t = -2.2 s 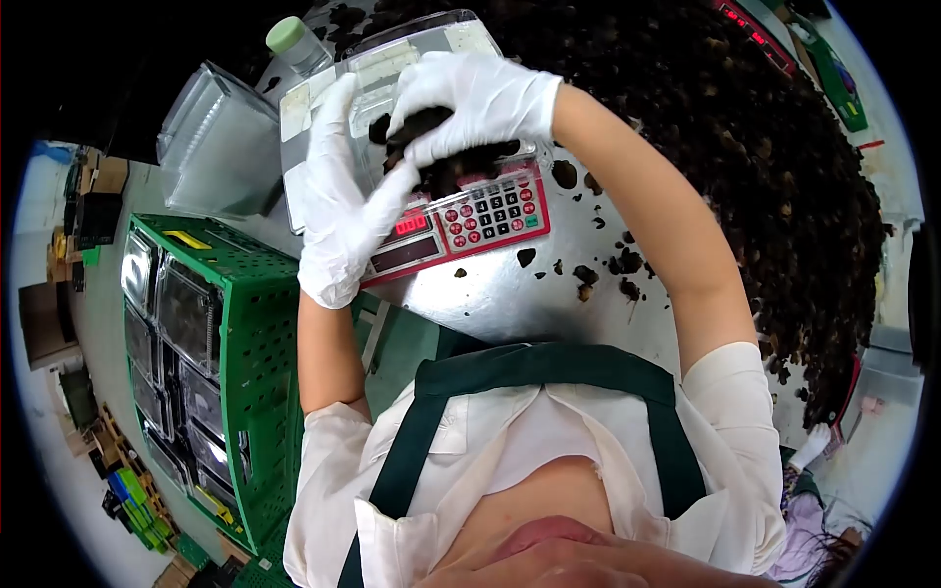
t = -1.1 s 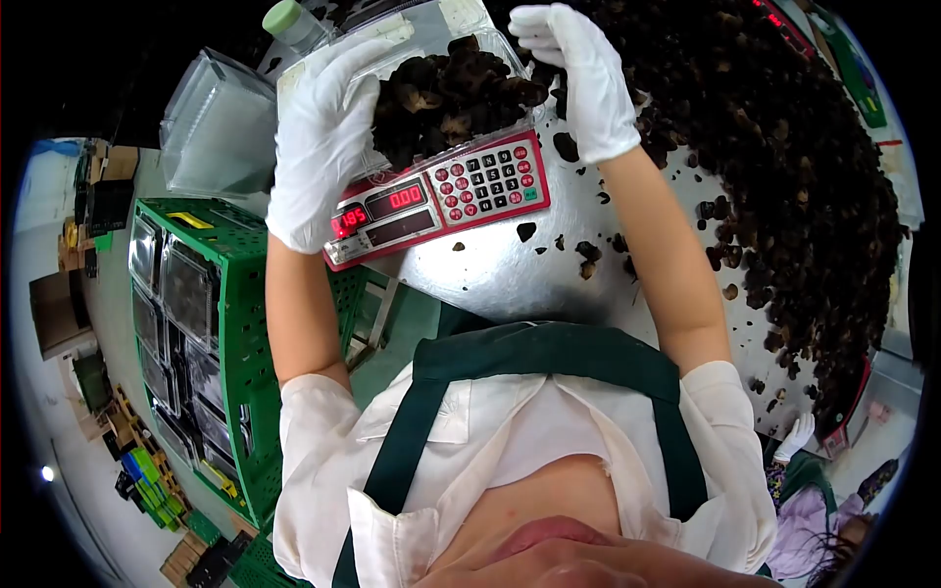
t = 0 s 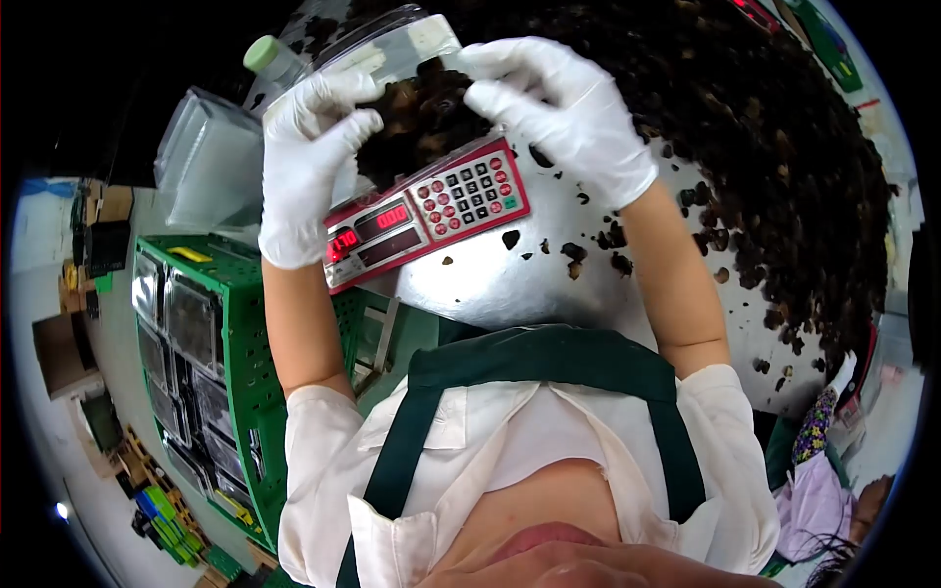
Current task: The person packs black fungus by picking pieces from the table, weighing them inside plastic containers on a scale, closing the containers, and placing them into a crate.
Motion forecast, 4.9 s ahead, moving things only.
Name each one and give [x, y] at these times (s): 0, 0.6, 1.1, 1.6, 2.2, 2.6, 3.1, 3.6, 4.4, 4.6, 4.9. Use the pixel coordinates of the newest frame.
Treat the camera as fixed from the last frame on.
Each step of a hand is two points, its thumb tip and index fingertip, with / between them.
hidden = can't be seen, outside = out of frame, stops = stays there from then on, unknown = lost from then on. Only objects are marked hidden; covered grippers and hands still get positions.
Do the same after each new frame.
clear plastic clamshell container: [412, 115] [412, 115] [412, 115] [412, 115] [412, 115] [402, 114] [414, 129] [411, 119] [397, 136] stops
piece of black fungus: [379, 91] [538, 215] [538, 243] [535, 251] hidden hidden hidden hidden hidden hidden hidden
piece of black fungus: hidden [670, 228] [670, 228] [670, 228] [573, 206] [394, 92] hidden hidden hidden hidden hidden
left hand: [375, 123]/[373, 93] [518, 222]/[525, 194] [538, 254]/[551, 225] [531, 263]/[533, 231] [347, 142]/[343, 123] [332, 63]/[298, 54] [308, 167]/[325, 115] [362, 198]/[345, 150] [236, 226]/[228, 194] [219, 179]/[210, 147] [352, 111]/[345, 105]
right hand: [477, 102]/[469, 66] [546, 237]/[549, 202] [555, 258]/[561, 244] [594, 231]/[597, 197] [574, 195]/[564, 196] [384, 101]/[399, 75] [514, 67]/[495, 89] [500, 91]/[482, 108] [520, 102]/[509, 110] [561, 143]/[536, 155] [478, 176]/[465, 187]

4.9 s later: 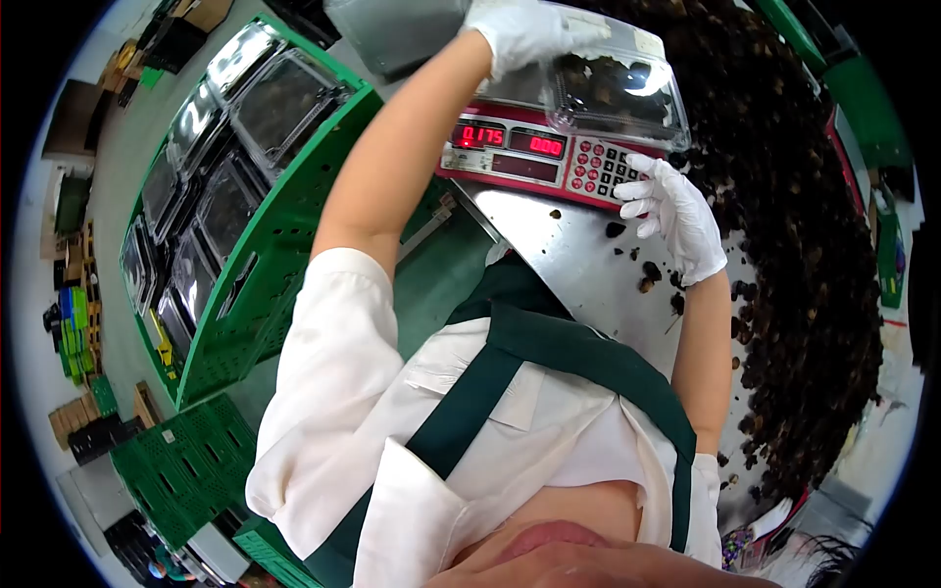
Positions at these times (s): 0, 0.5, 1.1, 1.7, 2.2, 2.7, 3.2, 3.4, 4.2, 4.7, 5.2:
clear plastic clamshell container: [615, 88] [265, 160] hidden hidden hidden hidden hidden hidden hidden hidden hidden
clear plastic clamshell container: hidden hidden hidden outside [611, 74] [612, 86] [598, 88] [596, 91] [597, 90] [592, 92] [605, 89]
handful of black fungus: hidden hidden hidden hidden hidden [705, 151] [740, 144] [716, 107] [628, 103] stops
handful of black fungus: hidden hidden hidden hidden hidden hidden hidden hidden hidden [693, 103] [754, 158]
left hand: [599, 50]/[578, 41] [192, 202]/[199, 182] outside outside [608, 145]/[630, 131] [588, 122]/[599, 101] [564, 99]/[580, 73] [567, 101]/[577, 56] [586, 114]/[566, 38] [586, 113]/[569, 43] [599, 110]/[586, 43]
right hand: [661, 162]/[629, 166] [591, 195]/[570, 185] [694, 314]/[686, 314] [713, 223]/[734, 193] [674, 171]/[698, 137] [707, 134]/[703, 128] [768, 120]/[729, 102] [731, 78]/[693, 68] [684, 105]/[717, 71] [695, 104]/[698, 90] [768, 160]/[768, 133]

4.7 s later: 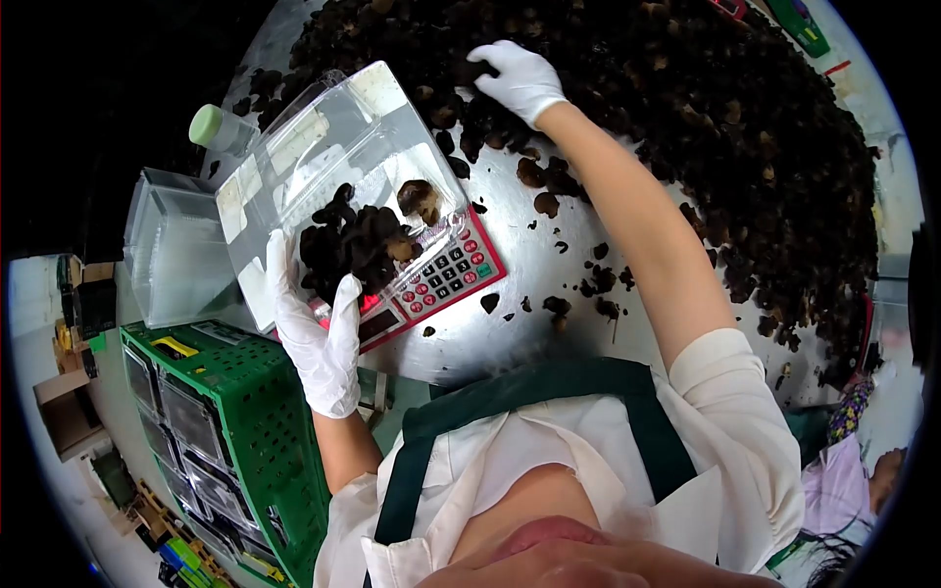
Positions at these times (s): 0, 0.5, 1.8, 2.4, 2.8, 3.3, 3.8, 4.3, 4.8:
clear plastic clamshell container: [353, 213] [361, 194] stops
handful of black fungus: [478, 76] [569, 110] [395, 211] hidden hidden hidden hidden hidden hidden
handful of black fungus: hidden hidden hidden hidden [554, 172] [554, 162] [386, 146] [340, 242] hidden
left hand: [347, 278]/[274, 233] [352, 266]/[283, 216] [309, 293]/[241, 231] [558, 355]/[581, 338] [498, 373]/[511, 355] [435, 364]/[441, 348] [303, 321]/[293, 299] [282, 257]/[311, 228] [272, 285]/[252, 245]
right hand: [480, 78]/[471, 58] [587, 98]/[560, 65] [549, 147]/[541, 107] [614, 215]/[620, 202] [548, 188]/[553, 164] [549, 138]/[543, 139] [352, 128]/[360, 128] [316, 227]/[325, 191] [562, 188]/[555, 158]

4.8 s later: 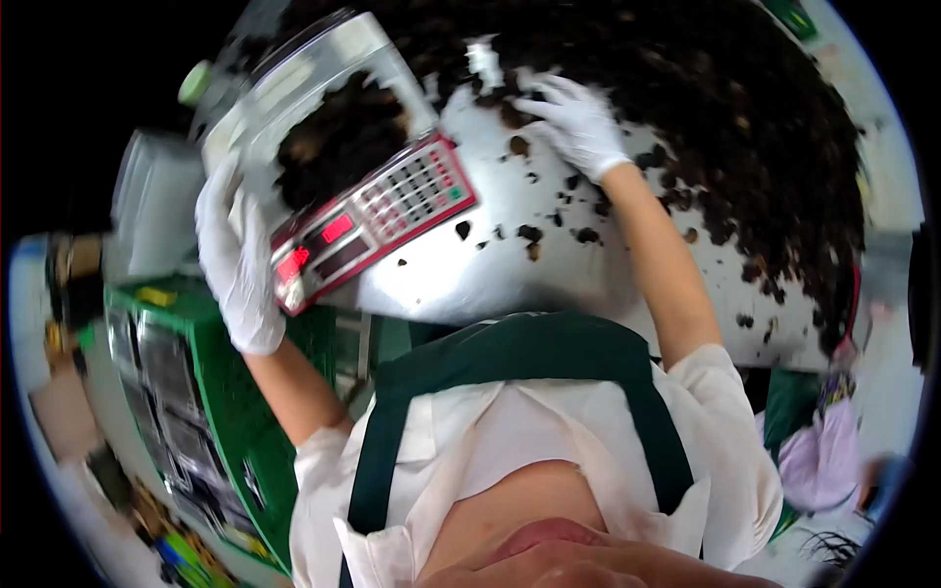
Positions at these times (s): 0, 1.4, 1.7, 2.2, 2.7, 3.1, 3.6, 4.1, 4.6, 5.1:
clear plastic clamshell container: [338, 129] [338, 129] [338, 129] [338, 129] [352, 118] [330, 136] [324, 126] [338, 120] [356, 133] [190, 362]
piece of black fungus: hidden [507, 64] [293, 143] hidden hidden hidden hidden hidden hidden hidden
left hand: [249, 196]/[234, 159] [235, 125]/[229, 102] [227, 140]/[221, 112] [220, 142]/[213, 113] [252, 80]/[225, 70] [231, 184]/[222, 140] [273, 220]/[260, 170] [302, 217]/[282, 179] [309, 235]/[289, 191] [192, 479]/[157, 445]
right hand: [533, 124]/[524, 97] [498, 47]/[489, 47] [297, 147]/[301, 109] [479, 91]/[486, 86] [512, 135]/[534, 151] [415, 149]/[415, 133] [369, 208]/[327, 173] [393, 101]/[389, 82] [412, 105]/[407, 116] [300, 269]/[287, 232]

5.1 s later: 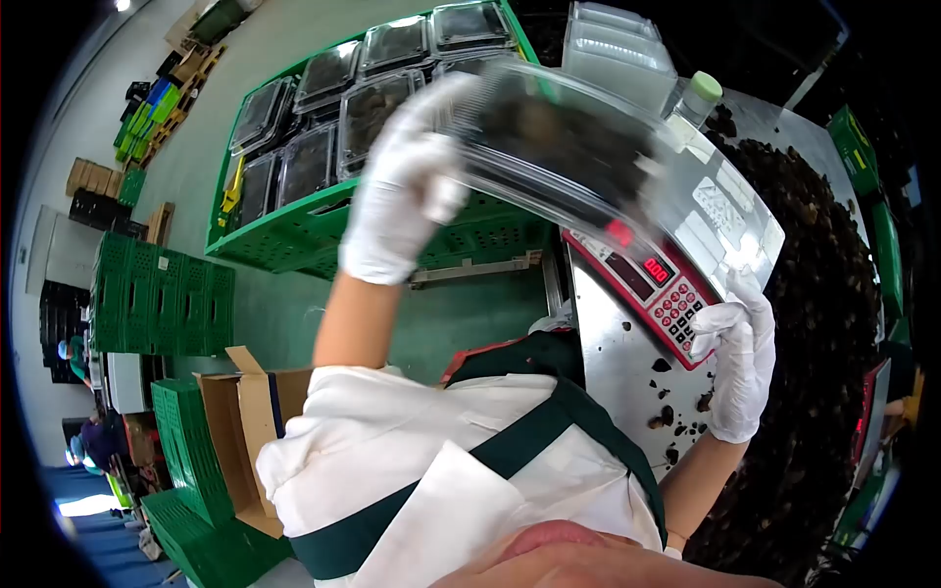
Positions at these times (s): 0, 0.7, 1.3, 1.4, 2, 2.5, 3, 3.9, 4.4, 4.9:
clear plastic clamshell container: hidden hidden [670, 26] [713, 56] [717, 227] stops
piece of black fungus: hidden hidden hidden [749, 413] [676, 545] hidden hidden hidden hidden hidden
left hand: [450, 145]/[464, 88] [611, 77]/[622, 54] [662, 40]/[651, 31] [701, 95]/[696, 86] [666, 396]/[698, 408] [631, 432]/[650, 450] [636, 415]/[657, 430] stops
right hand: [747, 320]/[733, 283] [742, 474]/[744, 460] [742, 450]/[757, 435] [743, 424]/[756, 409] [684, 548]/[682, 538] outside [734, 508]/[752, 511] [739, 432]/[765, 426] [755, 478]/[772, 472] [736, 450]/[755, 440]

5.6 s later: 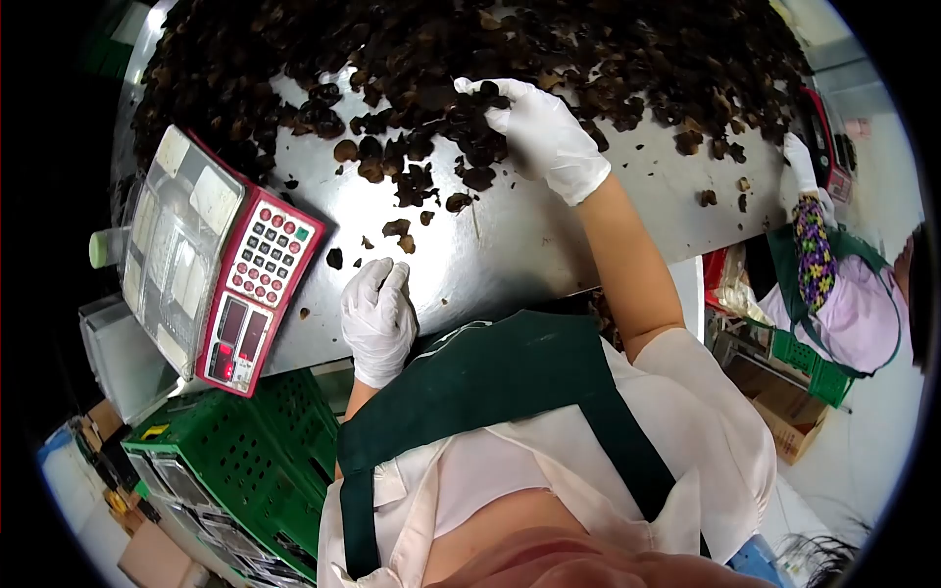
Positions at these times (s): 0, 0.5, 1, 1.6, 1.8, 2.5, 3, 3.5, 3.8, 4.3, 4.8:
piece of black fungus: [485, 100] [678, 281] hidden hidden hidden hidden hidden hidden hidden hidden hidden
handful of black fungus: hidden hidden hidden hidden hidden hidden hidden [416, 15] [367, 2] [142, 308] [132, 326]
left hand: [398, 284]/[403, 267] [394, 284]/[404, 265] [395, 280]/[405, 265] [396, 280]/[402, 267] [395, 281]/[401, 265] [398, 285]/[400, 267] [401, 290]/[404, 265] [400, 290]/[400, 267] [357, 307]/[355, 289] [105, 330]/[101, 306] [130, 330]/[108, 320]
right hand: [484, 115]/[463, 90] [700, 276]/[687, 251] [522, 158]/[518, 124] [481, 144]/[477, 93] [495, 119]/[507, 110] [415, 57]/[427, 11] [367, 18]/outside outside outside/[318, 2] [137, 316]/[131, 302] [128, 329]/[102, 308]

